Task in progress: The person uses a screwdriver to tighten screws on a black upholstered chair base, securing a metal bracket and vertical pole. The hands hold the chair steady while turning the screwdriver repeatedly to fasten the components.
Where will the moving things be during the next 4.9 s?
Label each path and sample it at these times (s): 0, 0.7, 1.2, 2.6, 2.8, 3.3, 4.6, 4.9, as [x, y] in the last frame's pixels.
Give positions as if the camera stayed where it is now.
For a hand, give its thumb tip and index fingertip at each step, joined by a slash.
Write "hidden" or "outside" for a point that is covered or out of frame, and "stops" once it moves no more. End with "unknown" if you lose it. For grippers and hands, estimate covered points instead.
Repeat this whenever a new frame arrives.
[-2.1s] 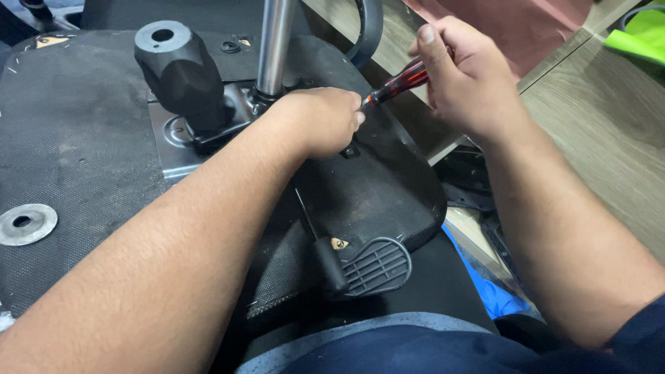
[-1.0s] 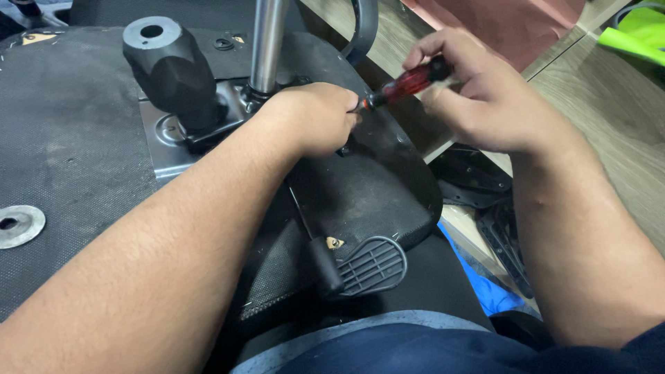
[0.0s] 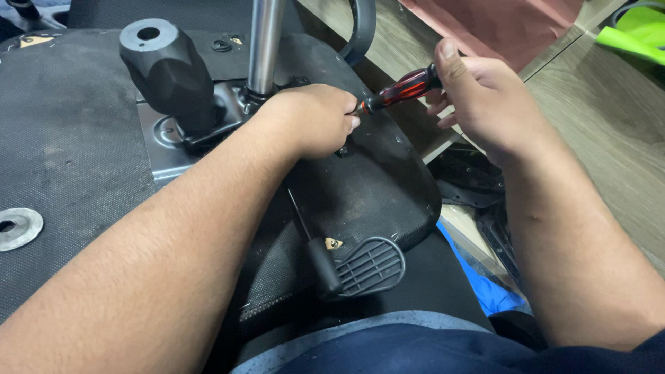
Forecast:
left hand: [354, 119]/[343, 125] [346, 122]/[343, 129] [345, 120]/[342, 128] [355, 122]/[343, 127] [346, 125]/[345, 128] [343, 127]/[342, 133] [352, 126]/[342, 130] [354, 127]/[342, 130]
right hand: [446, 54]/[424, 90] [425, 85]/[430, 65] [420, 95]/[437, 55] [427, 70]/[433, 111] [426, 85]/[431, 76] [411, 101]/[422, 77] [450, 83]/[455, 54] [437, 79]/[424, 108]

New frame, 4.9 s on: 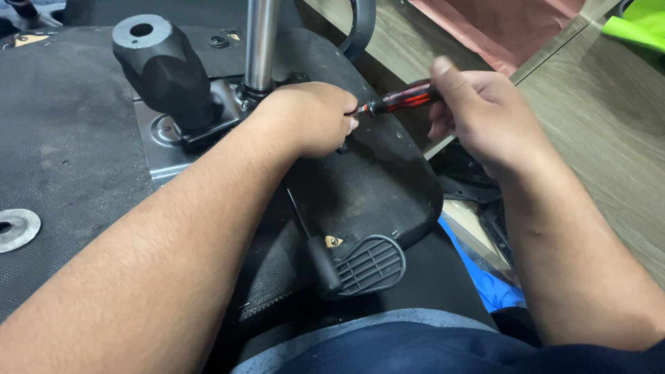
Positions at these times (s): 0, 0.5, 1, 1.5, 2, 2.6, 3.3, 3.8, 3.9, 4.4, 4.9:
red and black screwdriver: [400, 100] [401, 101] [400, 99] [401, 108] [401, 112] [401, 112] [401, 116] [401, 115] [401, 114] [404, 105] [403, 118]
right hand: [438, 72]/[425, 102] [439, 65]/[428, 107] [445, 61]/[435, 96] [448, 64]/[440, 98] [426, 96]/[436, 126] [428, 81]/[421, 90] [429, 91]/[442, 66] [431, 110]/[442, 75] [434, 99]/[447, 66] [427, 120]/[428, 68] [426, 100]/[432, 78]

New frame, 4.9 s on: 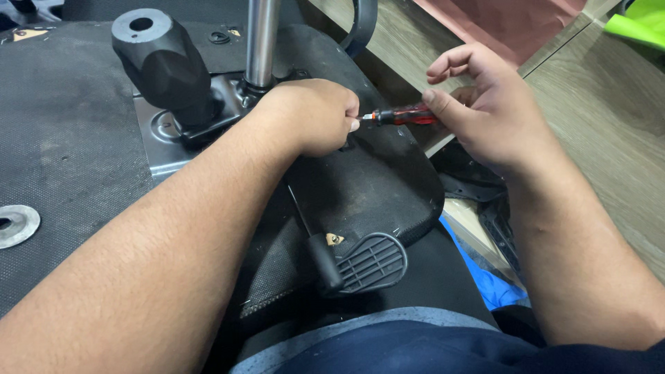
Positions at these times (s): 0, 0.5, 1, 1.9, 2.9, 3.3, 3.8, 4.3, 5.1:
red and black screwdriver: [403, 115] [403, 114] [402, 112] [404, 101] [402, 108] [404, 107] [403, 102] [403, 100] [403, 107]
right hand: [426, 97]/[433, 74] [425, 84]/[425, 91] [423, 94]/[425, 90] [432, 109]/[432, 71] [442, 73]/[423, 92] [428, 95]/[431, 77] [423, 108]/[426, 84] [425, 117]/[426, 72] [438, 82]/[424, 87]

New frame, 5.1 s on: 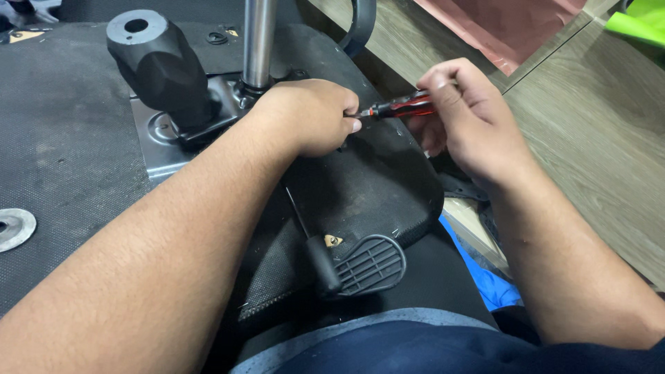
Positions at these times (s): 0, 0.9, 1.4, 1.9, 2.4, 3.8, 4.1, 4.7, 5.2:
right hand: [436, 81]/[422, 87] [428, 107]/[434, 77] [428, 82]/[424, 92] [440, 78]/[428, 89] [444, 79]/[431, 87] [427, 94]/[423, 91] [427, 108]/[429, 80] [430, 116]/[429, 80] [427, 112]/[424, 81]

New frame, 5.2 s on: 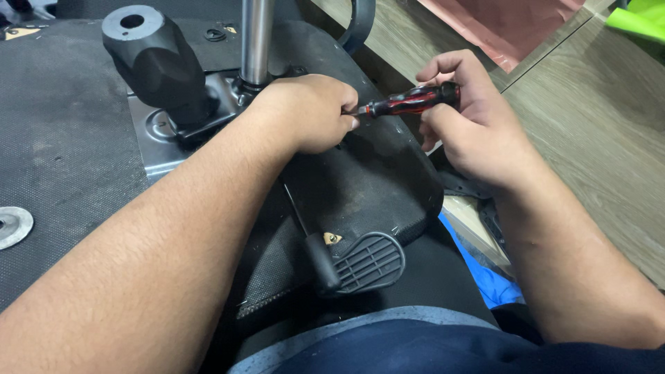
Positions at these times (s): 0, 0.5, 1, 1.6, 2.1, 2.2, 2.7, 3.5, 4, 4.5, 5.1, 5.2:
right hand: [427, 109]/[424, 77] [431, 92]/[423, 86] [437, 80]/[418, 94] [444, 76]/[424, 91] [423, 111]/[424, 75] [421, 103]/[425, 79] [418, 90]/[420, 93] [425, 99]/[431, 77] [429, 94]/[426, 78] [430, 77]/[421, 88] [437, 72]/[420, 88] [426, 86]/[415, 96]

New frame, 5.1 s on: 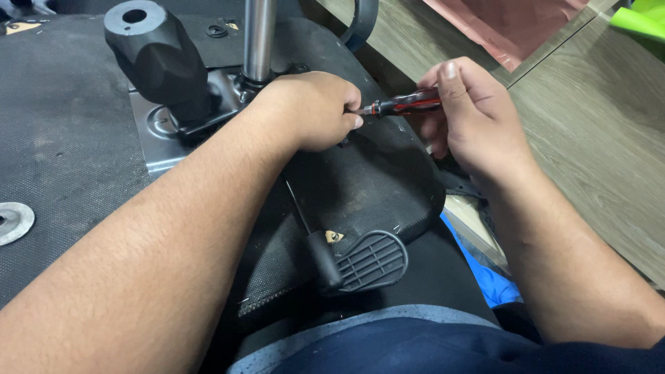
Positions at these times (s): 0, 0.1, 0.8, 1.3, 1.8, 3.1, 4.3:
right hand: [440, 70]/[423, 86] [429, 84]/[418, 94] [431, 91]/[422, 91] [420, 100]/[424, 84] [421, 109]/[430, 80] [426, 109]/[429, 73] [428, 94]/[427, 84]

